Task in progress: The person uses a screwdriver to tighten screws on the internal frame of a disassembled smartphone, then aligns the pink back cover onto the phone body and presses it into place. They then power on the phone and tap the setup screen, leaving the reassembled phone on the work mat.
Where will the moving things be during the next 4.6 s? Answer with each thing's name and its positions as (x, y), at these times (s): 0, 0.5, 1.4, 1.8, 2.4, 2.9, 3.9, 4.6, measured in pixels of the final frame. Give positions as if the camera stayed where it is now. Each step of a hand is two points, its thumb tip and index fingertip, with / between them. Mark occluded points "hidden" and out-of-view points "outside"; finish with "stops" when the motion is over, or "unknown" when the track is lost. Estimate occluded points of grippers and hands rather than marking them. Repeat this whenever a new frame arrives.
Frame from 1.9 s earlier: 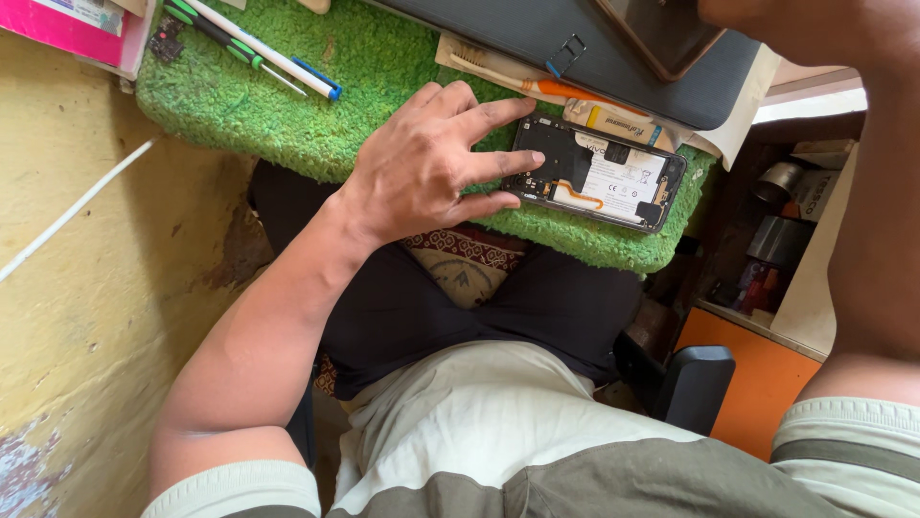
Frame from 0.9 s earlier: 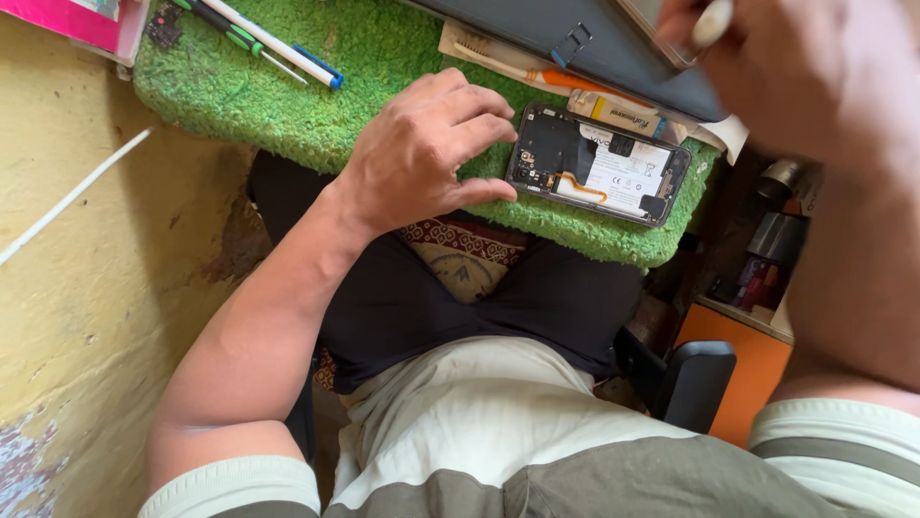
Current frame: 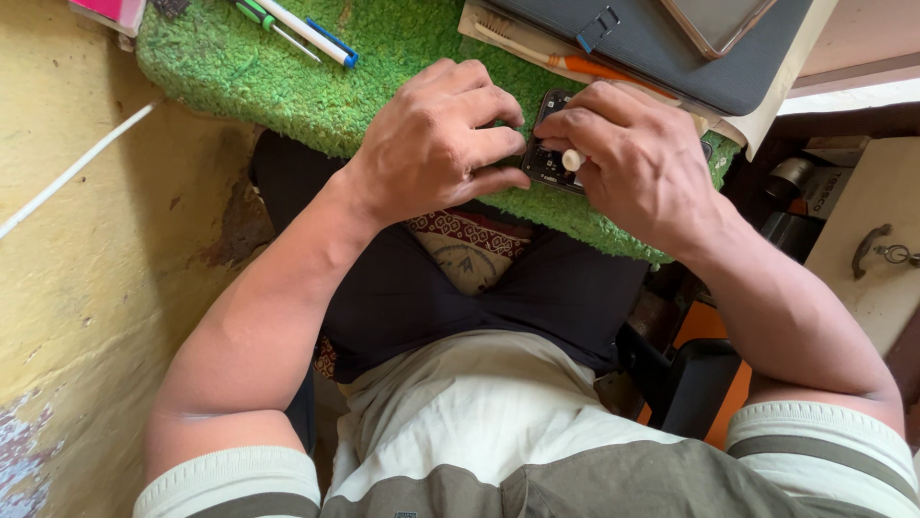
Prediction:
red screwdriver with white cap: (572, 160) (717, 79) (631, 102) (625, 105) (633, 103) (633, 105) (644, 104) (567, 135)
right hand: (586, 153)/(551, 131) (678, 87)/(706, 23) (625, 93)/(658, 80) (613, 95)/(648, 81) (619, 93)/(653, 77) (619, 95)/(651, 79) (628, 96)/(662, 84) (551, 144)/(556, 98)

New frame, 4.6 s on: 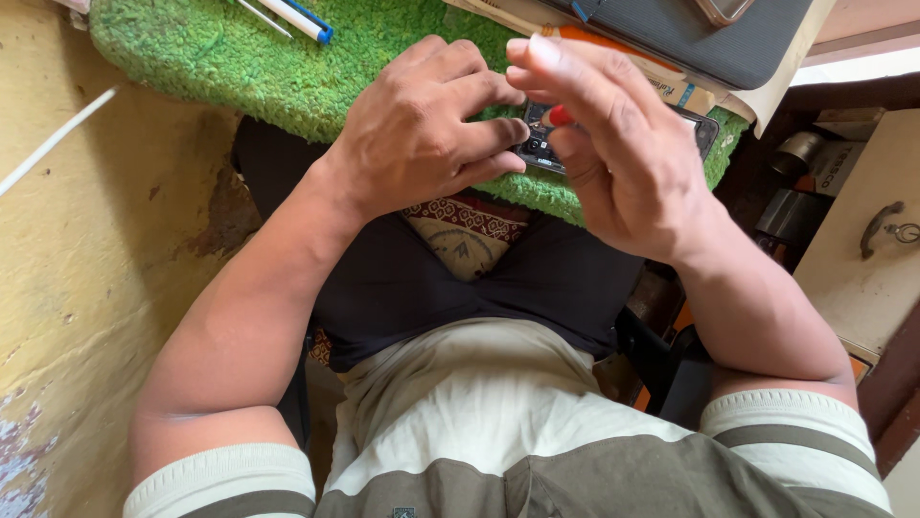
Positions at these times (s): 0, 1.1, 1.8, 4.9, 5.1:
red screwdriver with white cap: (561, 114) (587, 94) hidden hidden outside
left hand: (507, 169)/(505, 137) (511, 167)/(493, 126) (513, 169)/(497, 122) (503, 171)/(526, 49) (503, 176)/(528, 51)
right hand: (544, 123)/(548, 73) (535, 100)/(533, 67) (533, 114)/(540, 89) unknown

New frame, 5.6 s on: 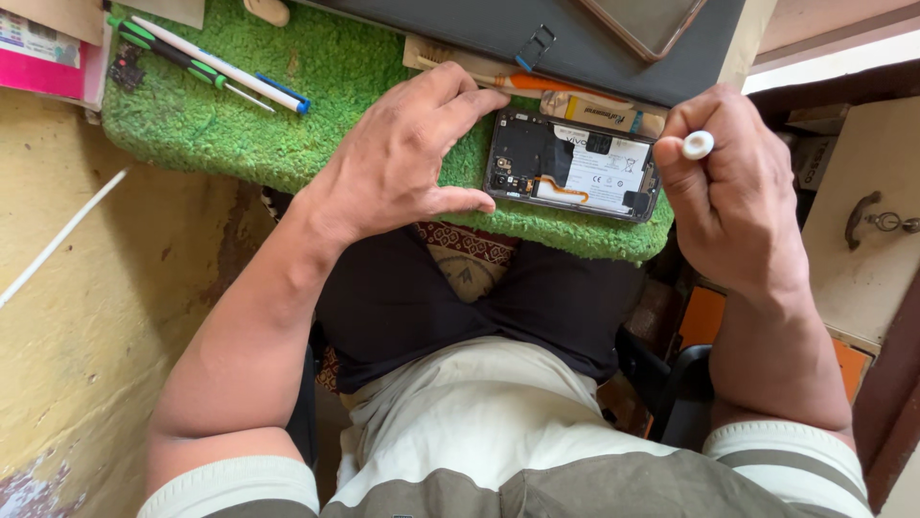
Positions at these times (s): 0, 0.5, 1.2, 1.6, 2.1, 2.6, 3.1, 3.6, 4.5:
opened smartphone body: (572, 167) (572, 167) (572, 167) (572, 167) (572, 167) (572, 167) (572, 167) (572, 167) (518, 154)
red screwdriver with white cap: (696, 145) (748, 122) (772, 114) (773, 114) (778, 113) (789, 108) (783, 114) (716, 167) (625, 178)
left hand: (486, 211)/(501, 96) (484, 215)/(501, 94) (485, 215)/(501, 96) (483, 216)/(502, 98) (483, 217)/(502, 101) (492, 214)/(504, 101) (455, 213)/(468, 100) (445, 216)/(459, 101) (544, 271)/(586, 176)
right hand: (655, 133)/(679, 149) (713, 105)/(720, 127) (730, 98)/(739, 122) (731, 100)/(739, 123) (735, 98)/(744, 123) (749, 95)/(757, 118) (747, 105)/(749, 125) (684, 153)/(698, 169) (605, 167)/(623, 163)

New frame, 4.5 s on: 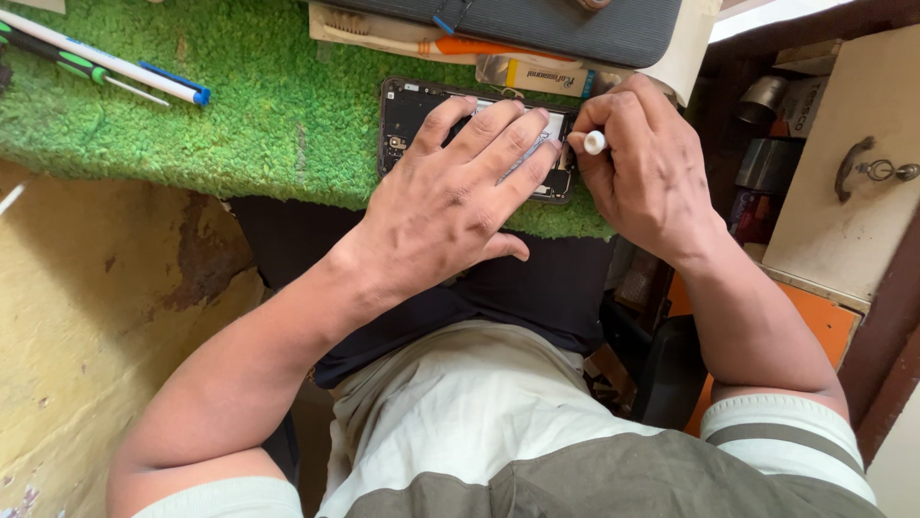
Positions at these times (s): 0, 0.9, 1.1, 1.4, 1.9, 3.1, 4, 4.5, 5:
opened smartphone body: (467, 127) (469, 127) (470, 126) (472, 125) (521, 152) (518, 141) (515, 140) (486, 146) (486, 146)
red screwdriver with white cap: (594, 142) (692, 119) (694, 120) (717, 107) (720, 104) (665, 96) (665, 108) (620, 128) (629, 126)
left hand: (516, 249)/(549, 144) (518, 242)/(569, 138) (512, 245)/(564, 143) (506, 238)/(561, 143) (488, 233)/(554, 131) (485, 233)/(543, 154) (484, 240)/(542, 152) (466, 227)/(499, 128) (409, 199)/(404, 64)
right hand: (573, 131)/(590, 126) (676, 126)/(673, 69) (679, 122)/(670, 81) (688, 109)/(689, 59) (683, 107)/(705, 51) (643, 112)/(688, 68) (625, 121)/(697, 66) (599, 131)/(620, 78) (597, 132)/(629, 78)

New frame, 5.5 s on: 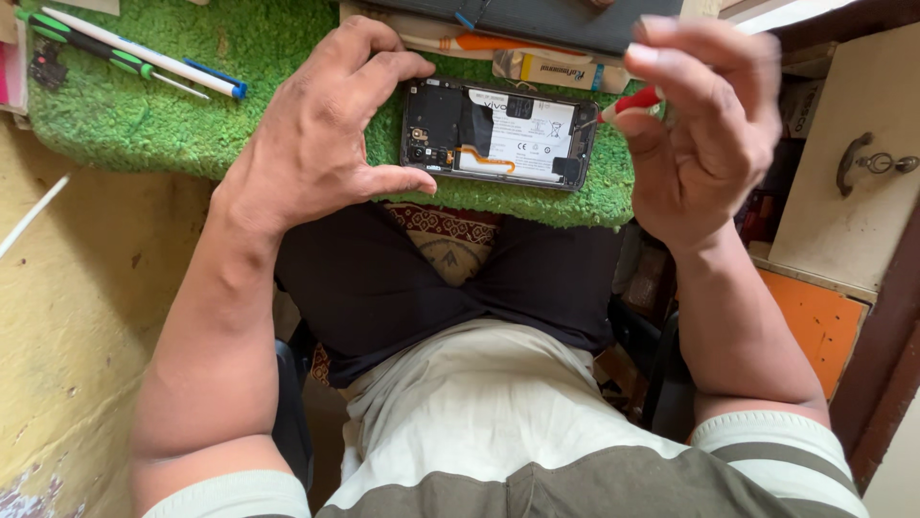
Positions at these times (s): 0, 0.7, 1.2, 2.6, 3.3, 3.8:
red screwdriver with white cap: (637, 101) (634, 105) (633, 111) (641, 106) (756, 64) (649, 121)
right hand: (617, 111)/(640, 57) (616, 118)/(638, 75) (608, 127)/(636, 84) (590, 122)/(663, 40) (689, 75)/outside (564, 170)/(598, 97)

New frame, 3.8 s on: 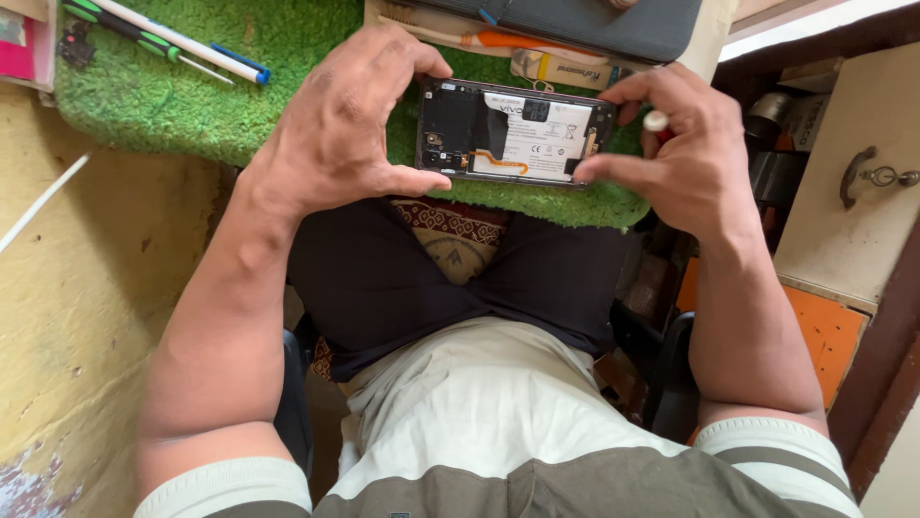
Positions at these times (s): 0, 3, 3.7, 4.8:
opened smartphone body: (513, 132) (431, 78) (462, 171) (533, 179)
pink phone back cover: hidden outside (493, 123) (531, 167)
left hand: (441, 184)/(438, 73) (351, 75)/outside (374, 84)/(491, 22) (531, 193)/(576, 106)
right hand: (572, 171)/(607, 101) outside (484, 221)/(515, 100) (504, 218)/(576, 79)

